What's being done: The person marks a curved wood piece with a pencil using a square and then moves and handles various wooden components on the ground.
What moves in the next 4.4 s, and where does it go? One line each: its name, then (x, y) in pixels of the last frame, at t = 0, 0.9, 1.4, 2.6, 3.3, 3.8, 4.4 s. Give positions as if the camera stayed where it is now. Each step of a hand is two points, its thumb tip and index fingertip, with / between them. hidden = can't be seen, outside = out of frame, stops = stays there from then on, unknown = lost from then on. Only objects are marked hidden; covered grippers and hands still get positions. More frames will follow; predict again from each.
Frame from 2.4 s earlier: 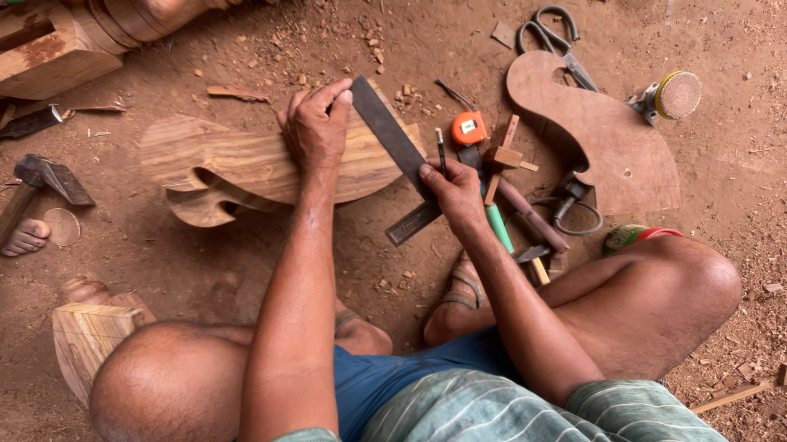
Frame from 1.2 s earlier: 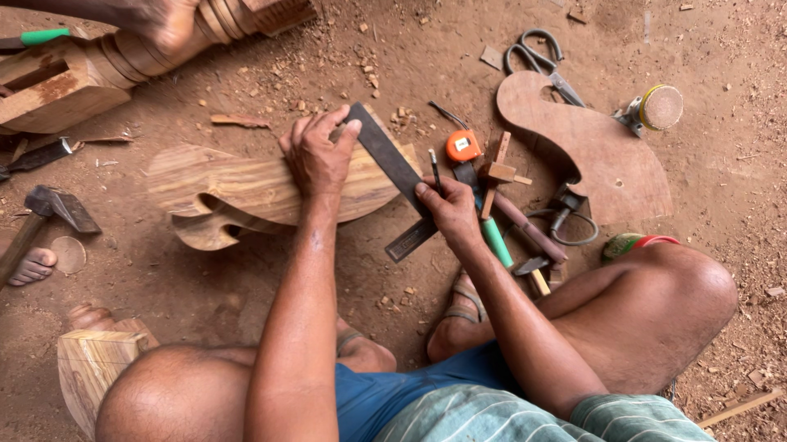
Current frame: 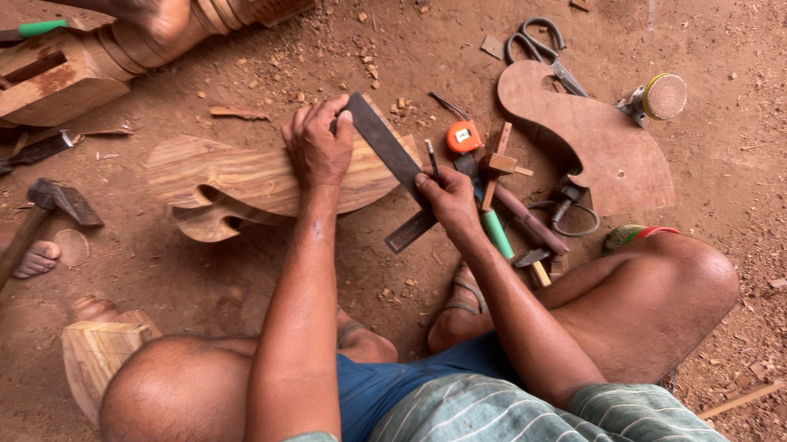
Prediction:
metal try square: (396, 160) (484, 131) (499, 133) (409, 168) stops
black pencil: (433, 160) (522, 145) (534, 152) (443, 171) stops
wide notched curved wood piece: (268, 176) (271, 150) (339, 202) (333, 191) (336, 181) (338, 177) (335, 184)
left hand: (347, 113)/(345, 99) (270, 170)/(254, 142) (337, 248)/(332, 185) (378, 121)/(382, 95) (364, 137)/(378, 87) (402, 151)/(379, 86) (400, 149)/(377, 85)
right hand: (420, 179)/(418, 179) (492, 153)/(486, 152) (505, 155)/(500, 153) (425, 189)/(419, 190) stops

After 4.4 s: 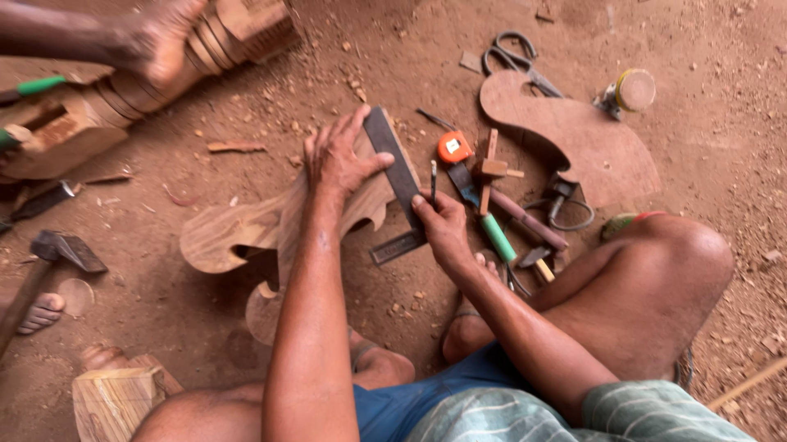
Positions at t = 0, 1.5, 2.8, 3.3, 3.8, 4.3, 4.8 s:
metal try square: (397, 176) (461, 130) (464, 160) (443, 174) (404, 204) (404, 200) (404, 197)
black pencil: (434, 180) (496, 126) (503, 160) (483, 170) (441, 198) stops
wide notched curved wood piece: (330, 203) (63, 298) (107, 440) stops
smooth curved wood piece: (113, 403) (113, 403) (320, 221) (315, 221) (299, 223) (296, 218) (298, 214)
left hand: (390, 163)/(362, 103) (96, 323)/(25, 304) (363, 243)/(321, 171) (374, 253)/(352, 175) (350, 186)/(349, 155) (357, 177)/(358, 151) (357, 177)/(357, 150)
right hand: (416, 199)/(411, 195) (476, 142)/(478, 146) (482, 176)/(476, 176) (472, 184)/(466, 186) (431, 215)/(429, 220) stops

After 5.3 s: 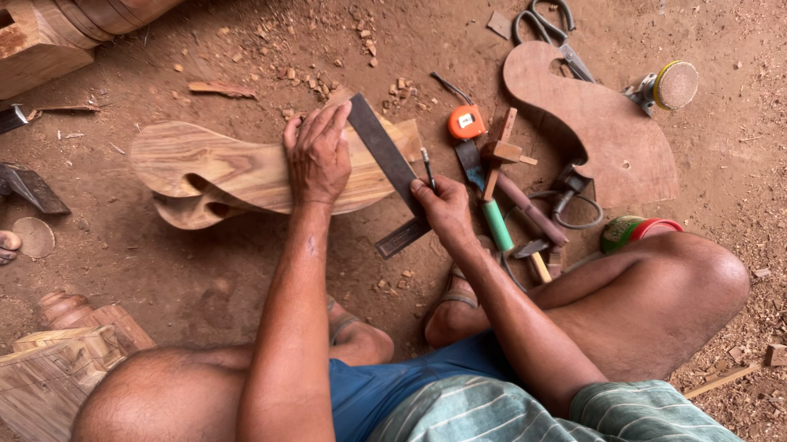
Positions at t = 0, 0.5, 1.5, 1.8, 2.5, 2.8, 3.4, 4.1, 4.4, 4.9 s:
black pencil: (428, 169) (427, 170) (425, 171) (425, 171) (420, 171) (417, 156) (408, 117) (415, 118) (451, 164) (401, 117)
left hand: (341, 133)/(345, 102) (343, 137)/(344, 104) (359, 138)/(344, 107) (359, 139)/(345, 106) (399, 173)/(342, 101) (400, 176)/(336, 98) (396, 174)/(341, 97) stops
right hand: (414, 183)/(412, 189) (415, 184)/(413, 190) (413, 187)/(411, 191) (413, 186)/(411, 192) (410, 184)/(409, 190) (445, 143)/(434, 150) (388, 113)/(383, 99) (396, 118)/(388, 106) (432, 167)/(427, 161) (382, 116)/(377, 94)

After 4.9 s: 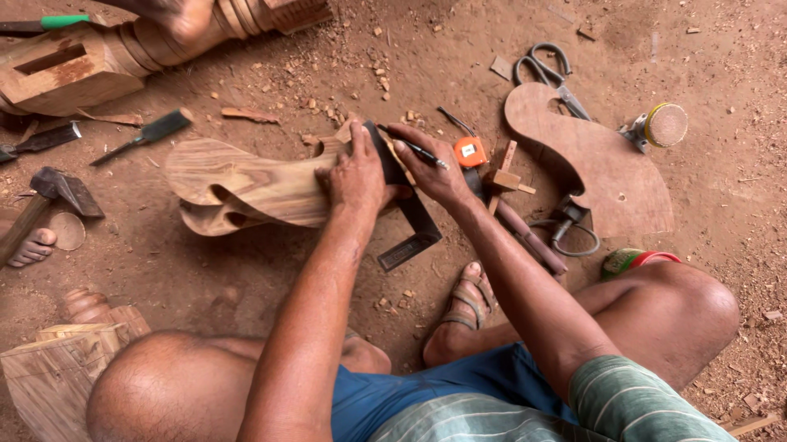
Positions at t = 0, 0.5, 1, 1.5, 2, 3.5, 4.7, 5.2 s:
metal try square: (403, 193) (403, 190) (438, 167) (496, 150) (471, 151) (425, 155) (451, 171) (431, 182)
black pencil: (414, 147) (449, 186) (477, 217) (519, 211) (509, 206) (480, 205) (506, 222) (494, 218)
curved scroll-ended wood piece: (228, 220) (228, 220) (228, 220) (228, 220) (228, 220) (228, 220) (344, 199) (338, 200)
smooth curved wood piece: (285, 184) (288, 186) (298, 182) (314, 153) (319, 158) (143, 372) hidden hidden
left hand: (408, 197)/(360, 127) (412, 199)/(361, 127) (376, 180)/(316, 146) (346, 171)/(340, 176) (320, 175)/(313, 177) (157, 324)/(188, 294) (404, 214)/(367, 149) (385, 147)/(384, 135)
right hand: (397, 146)/(393, 127) (442, 204)/(438, 206) (461, 211)/(459, 203) (500, 193)/(495, 186) (488, 192)/(485, 186) (446, 193)/(446, 186) (483, 208)/(475, 201) (469, 210)/(463, 208)

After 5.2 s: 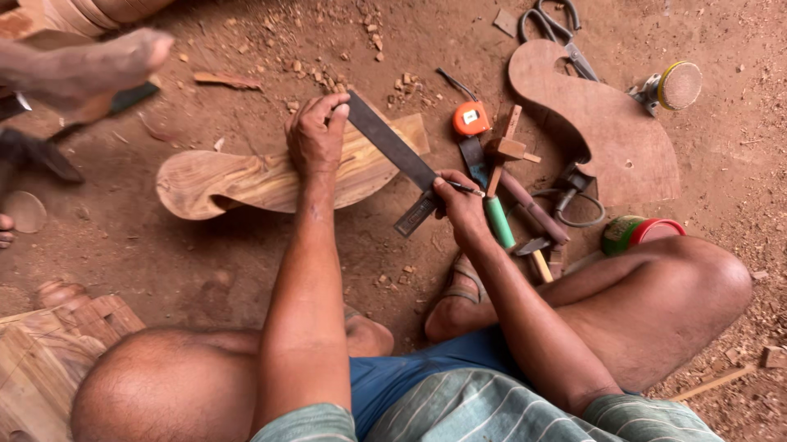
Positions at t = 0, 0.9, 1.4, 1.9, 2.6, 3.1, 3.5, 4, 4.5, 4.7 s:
metal try square: (396, 150) (390, 145) (387, 145) (387, 145) (386, 146) (385, 145) (385, 146) (379, 142) stops
black pencil: (462, 188) (437, 174) (436, 173) (436, 176) (436, 175) (434, 175) (430, 173) stops
curved scroll-ended wood piece: (285, 178) (280, 133) (270, 132) (267, 138) (270, 138) (272, 137) (281, 148) (288, 157) (293, 150) (294, 150)
left hand: (344, 109)/(343, 95) (341, 102)/(342, 93) (337, 105)/(336, 95) (334, 107)/(338, 96) (333, 107)/(336, 95) (331, 107)/(336, 97) (360, 130)/(335, 96) (397, 158)/(328, 91) stops
right hand: (437, 180)/(431, 177) (415, 161)/(416, 157) (413, 161)/(415, 157) (413, 163)/(414, 158) (412, 162)/(413, 157) stops

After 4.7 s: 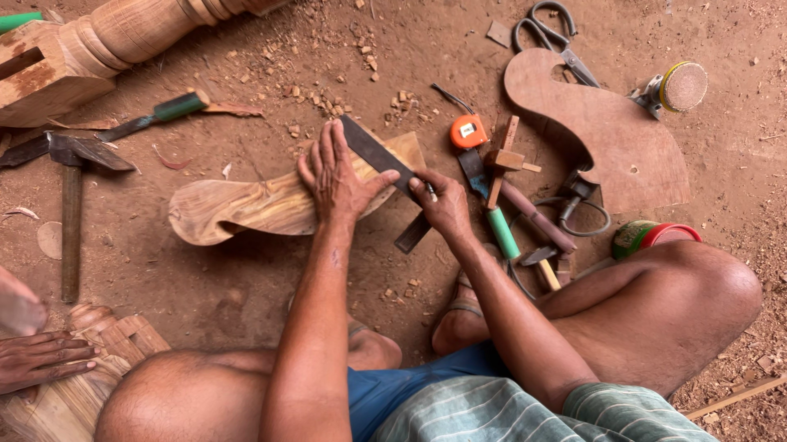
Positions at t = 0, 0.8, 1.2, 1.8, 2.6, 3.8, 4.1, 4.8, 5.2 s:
metal try square: (384, 163) (386, 158) (387, 163) (486, 174) (386, 215) (569, 303) stops
black pencil: (430, 192) (432, 185) (435, 189) (514, 205) (410, 251) (544, 406) stops
curved scroll-ended wood piece: (289, 200) (288, 197) (286, 197) (335, 152) (99, 356) hidden hidden (131, 353) (135, 352)
wooden marking gauge: (505, 161) (505, 161) (505, 161) (505, 161) (505, 161) (505, 161) (504, 150) (502, 128) (473, 115)
left hand: (400, 179)/(333, 119) (399, 177)/(332, 119) (398, 175)/(328, 114) (346, 207)/(331, 122) (160, 341)/(51, 359) (209, 331)/(143, 333) (196, 346)/(128, 352) (187, 345)/(112, 370) (194, 341)/(116, 371)
right hand: (413, 182)/(415, 174) (413, 180)/(414, 172) (411, 177)/(414, 169) (518, 121)/(515, 112) (456, 108)/(458, 98) (451, 183)/(458, 163) (581, 121)/(625, 98) (500, 101)/(539, 79) (500, 86)/(515, 88)

